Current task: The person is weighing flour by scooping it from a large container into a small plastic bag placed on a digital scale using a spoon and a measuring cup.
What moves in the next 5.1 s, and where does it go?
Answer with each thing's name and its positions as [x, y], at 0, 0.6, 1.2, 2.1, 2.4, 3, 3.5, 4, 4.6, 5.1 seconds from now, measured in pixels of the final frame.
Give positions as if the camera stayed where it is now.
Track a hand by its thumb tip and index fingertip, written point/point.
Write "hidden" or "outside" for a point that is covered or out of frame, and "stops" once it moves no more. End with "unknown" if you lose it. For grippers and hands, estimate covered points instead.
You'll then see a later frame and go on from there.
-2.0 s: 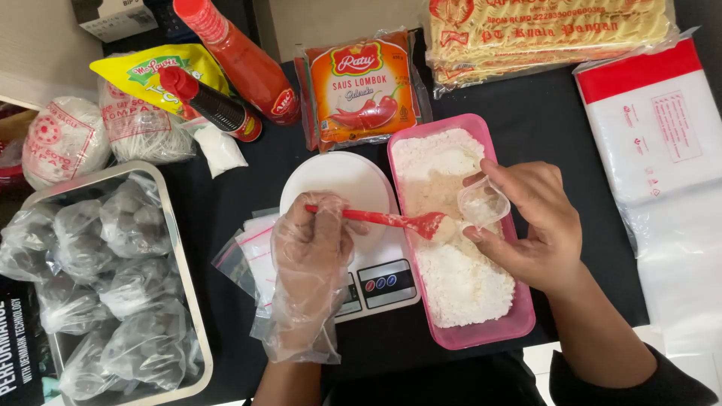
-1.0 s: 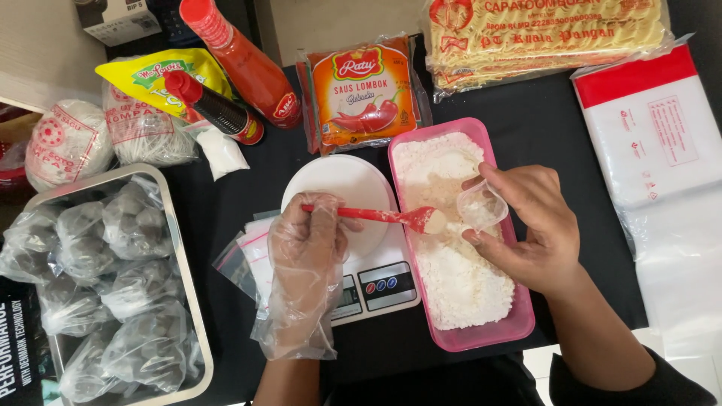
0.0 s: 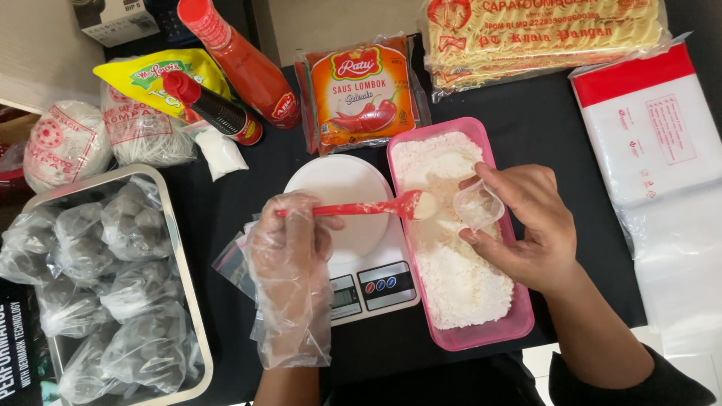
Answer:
red plastic spoon: [361, 209] [396, 221] [433, 239] [385, 219] [380, 212] [377, 210] [376, 210] [354, 209] [361, 211] [375, 217]
left hand: [303, 201]/[319, 205] [333, 227]/[345, 227] [398, 283]/[394, 262] [343, 212]/[355, 214] [335, 201]/[347, 204] [329, 200]/[340, 203] [328, 197]/[342, 202] [288, 206]/[301, 213] [290, 210]/[308, 217] [327, 210]/[339, 215]

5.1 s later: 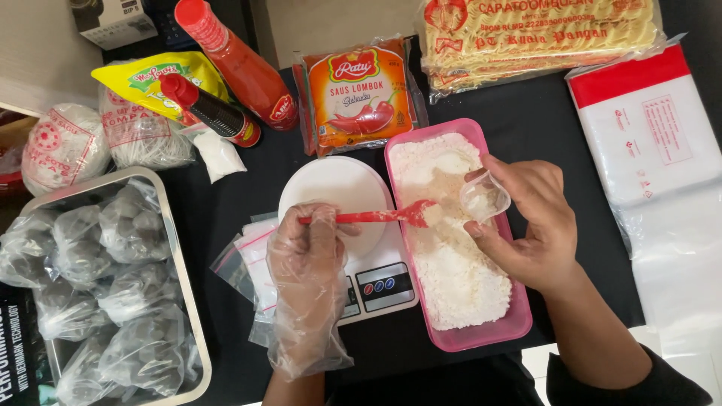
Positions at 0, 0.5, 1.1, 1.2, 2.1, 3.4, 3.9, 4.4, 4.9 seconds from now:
red plastic spoon: [372, 217] [356, 217] [421, 237] [393, 235] [374, 215] [367, 207] [391, 215] [375, 208] [374, 209]
left hand: [325, 210]/[336, 215] [284, 225]/[297, 231] [384, 286]/[370, 269] [324, 281]/[329, 268] [332, 210]/[343, 211] [316, 199]/[329, 201] [360, 218]/[372, 215] [325, 201]/[339, 206] [325, 201]/[338, 204]

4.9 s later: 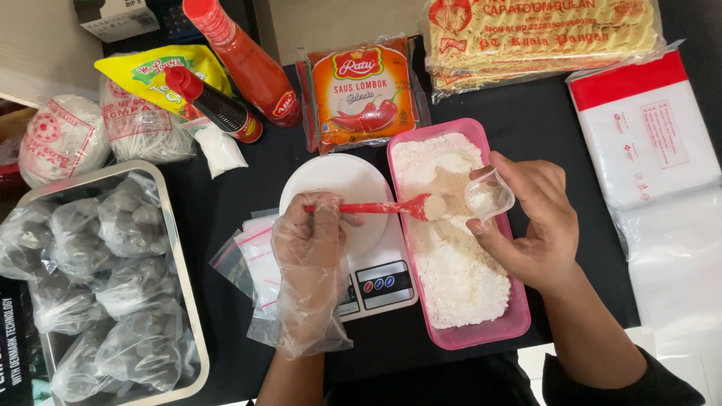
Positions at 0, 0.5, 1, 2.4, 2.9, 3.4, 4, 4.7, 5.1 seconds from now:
red plastic spoon: [377, 208] [375, 207] [373, 207] [365, 206] [377, 217] [429, 230] [365, 209] [381, 214] [376, 214]
small clear plastic cup: [489, 195] [487, 195] [487, 196] [485, 196] [472, 203] [470, 205] [486, 196] stops
left hand: [328, 198]/[341, 201] [325, 199]/[338, 197] [322, 196]/[336, 198] [315, 193]/[327, 199] [307, 217]/[320, 225] [398, 274]/[391, 252] [318, 214]/[332, 216] [337, 205]/[350, 208] [326, 201]/[341, 206]
right hand: [469, 218]/[496, 161] [467, 219]/[493, 161] [468, 220]/[493, 160] [466, 220]/[490, 161] [455, 223]/[479, 168] [454, 225]/[475, 169] [467, 219]/[494, 161] stops

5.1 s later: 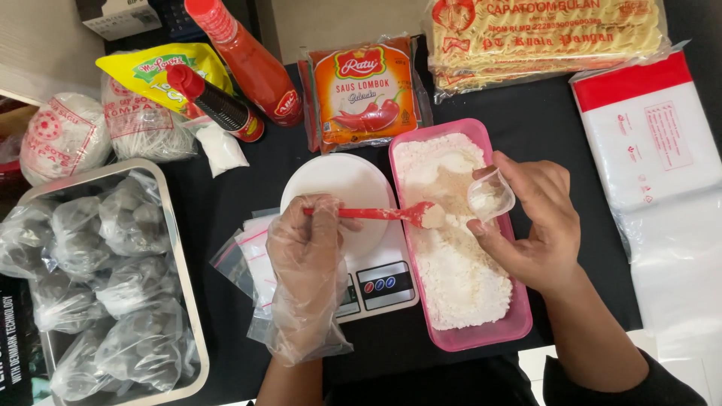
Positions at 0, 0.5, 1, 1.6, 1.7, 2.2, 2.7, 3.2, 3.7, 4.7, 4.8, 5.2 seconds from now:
red plastic spoon: [377, 214] [377, 215] [376, 214] [374, 212] [368, 210] [375, 222] [433, 235] [385, 228] [411, 229] [382, 216] stops
small clear plastic cup: [491, 196] [489, 196] [489, 196] [487, 196] [485, 197] [460, 213] [461, 213] [479, 199] [487, 197] stops
left hand: [326, 201]/[342, 206] [328, 202]/[342, 203] [324, 199]/[340, 205] [322, 197]/[336, 202] [314, 194]/[329, 204] [303, 216]/[321, 226] [381, 278]/[389, 252] [301, 267]/[316, 249] [392, 230]/[397, 232] [336, 204]/[350, 209] stops
right hand: [470, 218]/[499, 160] [469, 218]/[497, 160] [468, 218]/[496, 159] [467, 219]/[495, 160] [466, 220]/[494, 160] [445, 235]/[463, 177] [448, 234]/[464, 175] [463, 218]/[487, 163] stops

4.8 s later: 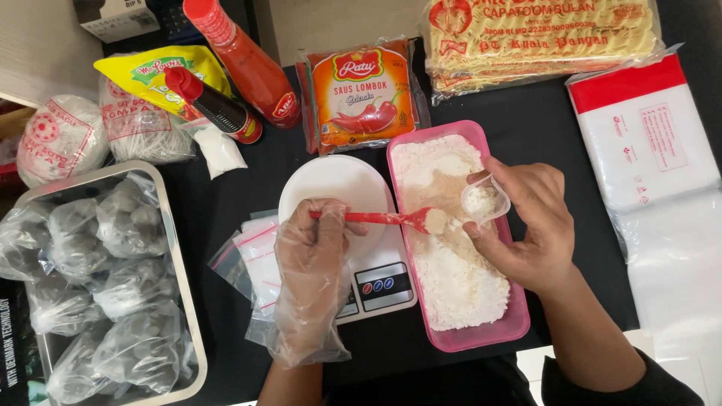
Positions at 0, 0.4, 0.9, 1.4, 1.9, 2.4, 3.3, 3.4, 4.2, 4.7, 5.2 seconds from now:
red plastic spoon: [380, 218] [380, 218] [380, 218] [376, 218] [375, 217] [360, 219] [420, 238] [392, 233] [382, 227] [378, 226] [376, 225]
small clear plastic cup: [484, 200] [483, 200] [484, 199] [484, 200] [483, 200] [476, 205] [466, 207] [471, 204] [479, 199] stops
left hand: [334, 206]/[347, 211] [336, 207]/[347, 210] [333, 206]/[347, 208] [326, 205]/[339, 210] [324, 205]/[338, 206] [304, 207]/[317, 212] [376, 307]/[369, 274] [322, 278]/[331, 264] [341, 217]/[356, 222] [328, 214]/[343, 217] [326, 211]/[343, 216]
right hand: [465, 219]/[490, 165] [465, 220]/[489, 164] [466, 219]/[489, 165] [466, 220]/[489, 164] [465, 221]/[489, 165] [460, 227]/[482, 172] [450, 227]/[471, 171] [454, 223]/[476, 169] [462, 219]/[486, 164] stops

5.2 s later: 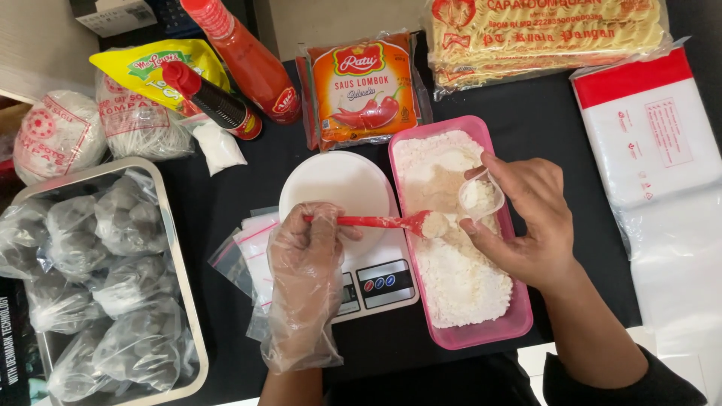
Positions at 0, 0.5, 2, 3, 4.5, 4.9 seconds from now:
red plastic spoon: [378, 222] [377, 222] [371, 220] [367, 220] [398, 210] [377, 207]
left hand: [327, 209]/[344, 213] [326, 209]/[341, 212] [318, 207]/[333, 211] [292, 220]/[310, 227] [371, 213]/[380, 209] [331, 201]/[344, 203]

